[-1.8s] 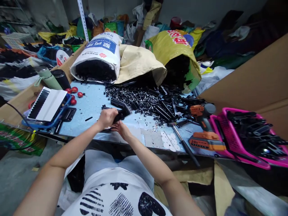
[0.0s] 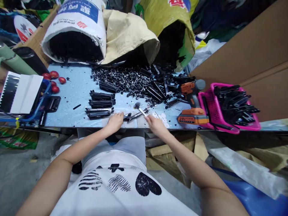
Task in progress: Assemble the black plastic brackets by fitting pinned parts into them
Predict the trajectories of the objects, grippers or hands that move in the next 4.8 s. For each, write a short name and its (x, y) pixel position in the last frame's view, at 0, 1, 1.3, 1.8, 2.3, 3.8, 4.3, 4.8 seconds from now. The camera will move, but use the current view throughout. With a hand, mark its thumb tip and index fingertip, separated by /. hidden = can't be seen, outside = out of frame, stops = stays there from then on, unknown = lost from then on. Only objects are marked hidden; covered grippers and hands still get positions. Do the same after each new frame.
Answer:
small hammer with black grip: (147, 118) (164, 112) stops
black plastic bracket: (128, 118) (124, 103) (120, 104) (119, 104) (118, 106) hidden hidden hidden
bunch of assembled black brackets: (100, 104) (100, 104) (100, 104) (100, 104) (100, 104) (101, 99) (100, 102) (96, 118)
left hand: (122, 119)/(123, 115) (124, 114)/(120, 101) (121, 115)/(117, 102) (119, 115)/(114, 101) (120, 118)/(116, 105) (110, 108)/(107, 102) (99, 113)/(102, 116) unknown
right hand: (146, 116)/(147, 120) (128, 102)/(127, 110) (123, 104)/(125, 111) (124, 103)/(122, 112) (123, 107)/(123, 113) (107, 88)/(106, 84) (102, 95)/(100, 88) (96, 112)/(96, 107)

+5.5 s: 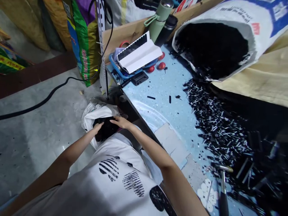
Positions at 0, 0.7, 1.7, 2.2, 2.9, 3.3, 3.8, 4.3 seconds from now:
black plastic bracket: hidden hidden hidden hidden hidden (285, 106) (187, 136) (181, 147)
small black pinned part: hidden hidden hidden (213, 110) (176, 114) (184, 126) (179, 124) (175, 124)
left hand: (108, 121)/(106, 123) (193, 92)/(194, 87) (215, 103)/(216, 100) (214, 113)/(208, 113) (172, 114)/(176, 112) (182, 127)/(186, 125) (180, 126)/(181, 123) (176, 126)/(177, 121)
right hand: (110, 122)/(113, 119) (189, 162)/(189, 158) (192, 163)/(193, 162) (195, 143)/(207, 137) (240, 112)/(232, 108) (276, 109)/(280, 106) (190, 139)/(190, 131) (187, 146)/(181, 139)

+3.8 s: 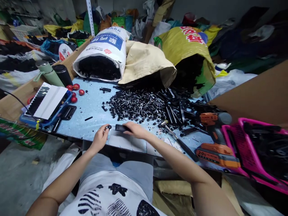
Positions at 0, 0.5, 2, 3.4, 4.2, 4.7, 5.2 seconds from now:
black plastic bracket: (123, 128) (126, 139) (133, 134) (133, 128) (130, 129) (128, 131) (127, 137)
small black pinned part: (109, 127) (107, 129) (125, 129) (131, 126) (129, 126) (125, 124) hidden
left hand: (108, 129)/(111, 125) (107, 131)/(108, 126) (123, 132)/(126, 125) (129, 132)/(132, 123) (126, 130)/(130, 123) (123, 127)/(123, 121) (128, 137)/(134, 135)
right hand: (125, 130)/(123, 123) (129, 135)/(123, 133) (128, 133)/(126, 123) (132, 132)/(133, 119) (131, 133)/(131, 119) (128, 129)/(127, 119) (177, 104)/(177, 107)

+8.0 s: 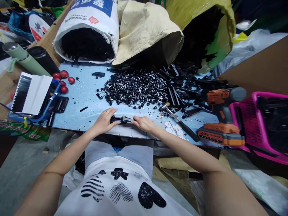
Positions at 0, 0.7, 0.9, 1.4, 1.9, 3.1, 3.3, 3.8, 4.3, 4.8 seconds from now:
small hammer with black grip: (181, 123) (181, 123) (181, 123) (180, 124) (152, 131) (188, 137) stops
black plastic bracket: (114, 119) (116, 120) (116, 120) (116, 120) (115, 120) (114, 125) (125, 126) (125, 126) (125, 126) (122, 125)
narrow black bracket arm: (131, 121) (132, 122) (132, 121) (140, 124) (139, 124) (136, 130) (139, 130) stops
left hand: (119, 122)/(118, 110) (114, 118)/(118, 115) (114, 117)/(118, 115) (147, 141)/(144, 123) (149, 145)/(144, 123) (128, 134)/(126, 123) (133, 118)/(135, 111) (129, 114)/(130, 112) (132, 107)/(133, 107) (112, 118)/(111, 119)
right hand: (131, 121)/(135, 121) (131, 123)/(134, 121) (130, 122)/(133, 121) (176, 120)/(179, 120) (150, 130)/(147, 135) (134, 131)/(138, 127) (140, 131)/(144, 128) (138, 109)/(138, 106) (148, 113)/(146, 111) (138, 124)/(137, 126)

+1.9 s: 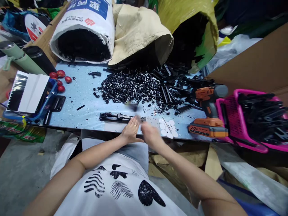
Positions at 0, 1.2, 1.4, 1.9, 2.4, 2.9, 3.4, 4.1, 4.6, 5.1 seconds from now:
small hammer with black grip: (145, 123) (180, 130) stops
black plastic bracket: (112, 118) (111, 123) (121, 122) (121, 122) (121, 122) (119, 122) (120, 122) (120, 121) (123, 123) (127, 124)
narrow black bracket arm: (134, 119) (131, 124) (134, 125) (134, 126) (134, 126) (134, 126) (134, 126) (134, 126) (137, 126) (137, 124)
left hand: (144, 140)/(140, 120) (124, 130)/(123, 119) (129, 114)/(131, 108) (125, 111)/(127, 110) (128, 105)/(129, 104) (109, 115)/(108, 116) (112, 117)/(110, 116) (111, 120)/(110, 116) (129, 131)/(127, 121) (127, 127)/(125, 120)
right hand: (144, 124)/(142, 129) (130, 127)/(134, 123) (136, 127)/(139, 124) (134, 106)/(134, 104) (143, 110)/(141, 108) (134, 120)/(133, 122) (133, 120)/(132, 122) (122, 116)/(122, 110) (133, 128)/(131, 120) (135, 127)/(139, 122)

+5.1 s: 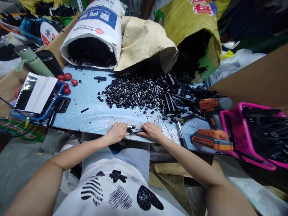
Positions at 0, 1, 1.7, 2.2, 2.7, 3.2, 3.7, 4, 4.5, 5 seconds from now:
black plastic bracket: (130, 128) (134, 138) (127, 170) (136, 174) (126, 112) (123, 108) stops
black plastic bracket: hidden hidden hidden hidden hidden hidden (134, 124) (119, 115) (126, 124) (130, 122)
short black T-shaped piece: (100, 79) (100, 79) (100, 79) (100, 79) (100, 79) (100, 77) (105, 72) hidden hidden hidden
small black pinned part: hidden hidden hidden hidden hidden hidden hidden (103, 96) (117, 116) (123, 118)
left hand: (129, 132)/(128, 125) (125, 145)/(133, 129) (116, 161)/(121, 162) (123, 174)/(142, 151) (130, 116)/(128, 107) (108, 82)/(107, 77) (105, 76)/(104, 74) (105, 98)/(105, 94) (114, 117)/(117, 113) (122, 121)/(124, 115)
right hand: (137, 133)/(142, 127) (137, 123)/(127, 110) (151, 191)/(135, 163) (139, 161)/(133, 137) (149, 81)/(151, 79) (156, 75)/(158, 76) (136, 128)/(135, 121) (121, 120)/(122, 109) (128, 126)/(128, 119) (128, 121)/(126, 111)

